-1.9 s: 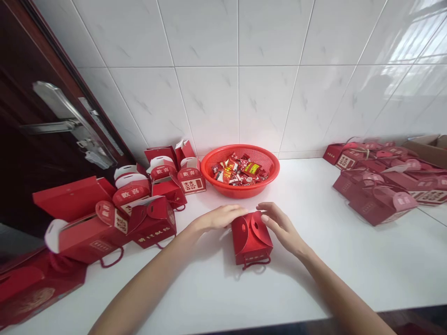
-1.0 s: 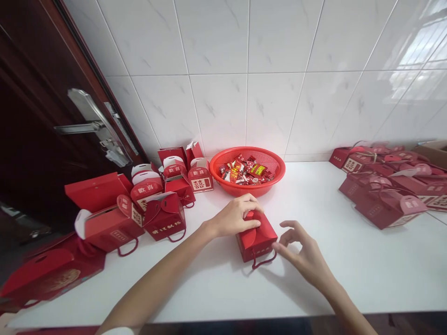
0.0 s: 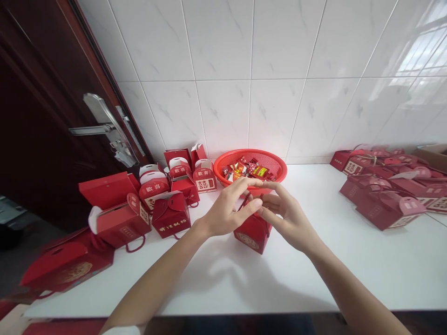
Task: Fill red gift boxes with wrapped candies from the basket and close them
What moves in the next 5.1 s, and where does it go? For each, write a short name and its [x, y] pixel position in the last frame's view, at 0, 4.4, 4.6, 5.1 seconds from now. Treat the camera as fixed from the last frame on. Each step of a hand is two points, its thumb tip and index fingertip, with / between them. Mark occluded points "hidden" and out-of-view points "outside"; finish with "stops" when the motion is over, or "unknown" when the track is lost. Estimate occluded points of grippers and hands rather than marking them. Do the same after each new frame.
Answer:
red gift box with cord handle: [253, 229] hidden [391, 202] [391, 202]
left hand: [260, 200]/[266, 188] [275, 252]/[269, 255] [220, 204]/[218, 210] [181, 183]/[179, 185]
right hand: [257, 205]/[254, 189] [355, 192]/[355, 187] [276, 220]/[269, 219] [242, 269]/[238, 274]

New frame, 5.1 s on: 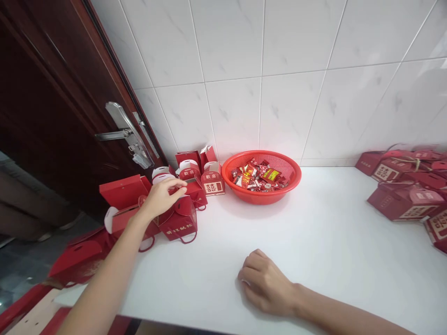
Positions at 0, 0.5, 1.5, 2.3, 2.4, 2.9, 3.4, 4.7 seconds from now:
red gift box with cord handle: [179, 219] [179, 219] [264, 230] [268, 227] [267, 226] [258, 225] [257, 225] [256, 231]
left hand: [187, 188]/[186, 189] [189, 190]/[190, 189] [260, 222]/[263, 198] [249, 209]/[257, 215] [248, 210]/[257, 218] [241, 210]/[254, 198] [253, 207]/[255, 201] [240, 216]/[251, 202]
right hand: [247, 285]/[242, 290] [247, 280]/[242, 285] [267, 229]/[273, 210] [285, 213]/[284, 204] [291, 213]/[286, 209] [284, 224]/[270, 218] [265, 231]/[263, 216] [270, 243]/[267, 229]

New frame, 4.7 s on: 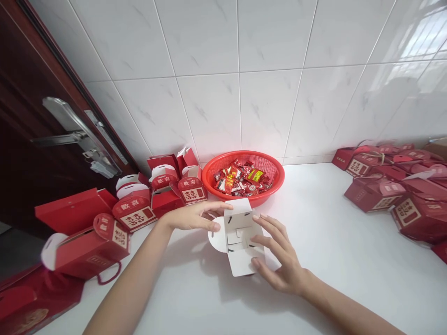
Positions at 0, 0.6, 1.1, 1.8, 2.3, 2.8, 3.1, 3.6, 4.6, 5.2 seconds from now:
red candies with white-dotted wrappers: hidden hidden hidden hidden hidden hidden [250, 166] [250, 167] [283, 196] [285, 194]
left hand: [222, 228]/[234, 209] [229, 182]/[230, 181] [236, 199]/[236, 188] [236, 184]/[246, 175] [245, 193]/[250, 184] [245, 189]/[247, 185] [250, 174]/[252, 177] [254, 173]/[257, 167] [280, 203]/[285, 195] [281, 204]/[287, 195]
right hand: [256, 256]/[251, 242] [264, 221]/[264, 230] [257, 228]/[257, 236] [257, 229]/[257, 236] [256, 229]/[256, 236] [255, 229]/[256, 236] [256, 229]/[256, 237] [256, 229]/[255, 236] [285, 198]/[278, 201] [287, 196]/[282, 202]

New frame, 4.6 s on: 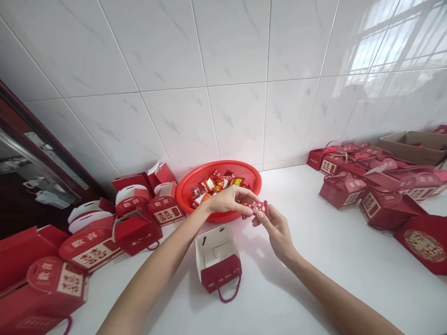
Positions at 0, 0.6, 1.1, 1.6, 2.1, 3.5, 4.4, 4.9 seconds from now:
red candies with white-dotted wrappers: [258, 207] [259, 205] [257, 207] [258, 205] [260, 208] [250, 234] stops
left hand: [254, 216]/[260, 206] [256, 217]/[262, 206] [254, 217]/[261, 203] [254, 216]/[262, 203] [258, 208]/[255, 213] [228, 213]/[231, 207] [228, 212]/[236, 207] [225, 213]/[233, 210]
right hand: [258, 210]/[253, 214] [261, 208]/[257, 214] [259, 209]/[255, 216] [261, 207]/[257, 213] [259, 209]/[257, 214] [245, 233]/[252, 231] stops

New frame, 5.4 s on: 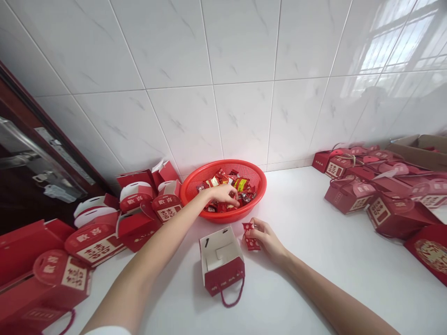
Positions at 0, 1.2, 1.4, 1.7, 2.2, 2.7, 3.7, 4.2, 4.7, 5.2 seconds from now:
red candies with white-dotted wrappers: [251, 236] [258, 226] [257, 231] [263, 234] [261, 239] [258, 237] [256, 236] [257, 238] [255, 236] [263, 238]
red and gold wrapped candy: [235, 197] [253, 200] [256, 216] [255, 223] [254, 230] [251, 230] [251, 228] [253, 229] [252, 229] [261, 230]
left hand: [236, 205]/[235, 202] [250, 203]/[251, 194] [256, 216]/[255, 209] [245, 197]/[245, 195] [219, 203]/[224, 200] [220, 210]/[225, 200] [218, 189]/[225, 186] [218, 192]/[228, 189] [219, 205]/[224, 197] [240, 193]/[243, 180]
right hand: [245, 233]/[253, 232] [254, 221]/[253, 218] [256, 222]/[254, 213] [256, 220]/[257, 221] [254, 218]/[257, 225] [251, 222]/[251, 222] [251, 223]/[248, 225] [253, 223]/[250, 225] [251, 225]/[248, 226] [254, 223]/[253, 221]

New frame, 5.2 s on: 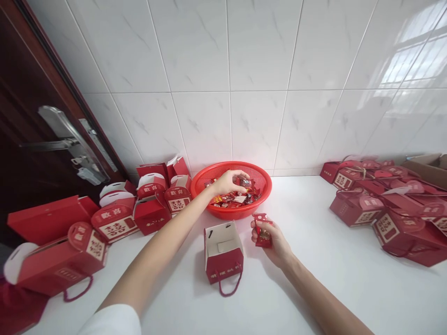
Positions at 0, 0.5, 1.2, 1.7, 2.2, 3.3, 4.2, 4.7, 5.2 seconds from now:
red candies with white-dotted wrappers: [263, 235] [268, 234] [267, 236] [265, 237] [266, 237] [265, 202] [247, 202] [232, 216] [223, 217]
red and gold wrapped candy: [262, 228] [271, 224] [270, 226] [268, 226] [268, 226] [267, 194] [248, 199] [238, 216] [230, 216]
dark shiny wrapped candy: [242, 181] [258, 210] [258, 215] [257, 217] [256, 217] [248, 192] [227, 207] [216, 245] hidden
orange-red wrapped candy: hidden hidden hidden hidden hidden [224, 190] [212, 229] [215, 216] [209, 217]
left hand: [245, 192]/[249, 180] [257, 221]/[266, 212] [227, 208]/[228, 199] [230, 194]/[229, 190] unknown
right hand: [256, 221]/[256, 220] [260, 215]/[260, 216] [257, 220]/[255, 216] [257, 220]/[253, 219] [256, 220]/[254, 219] [248, 198]/[251, 193] [229, 211]/[230, 202] [223, 232]/[222, 227] [215, 228]/[208, 222]

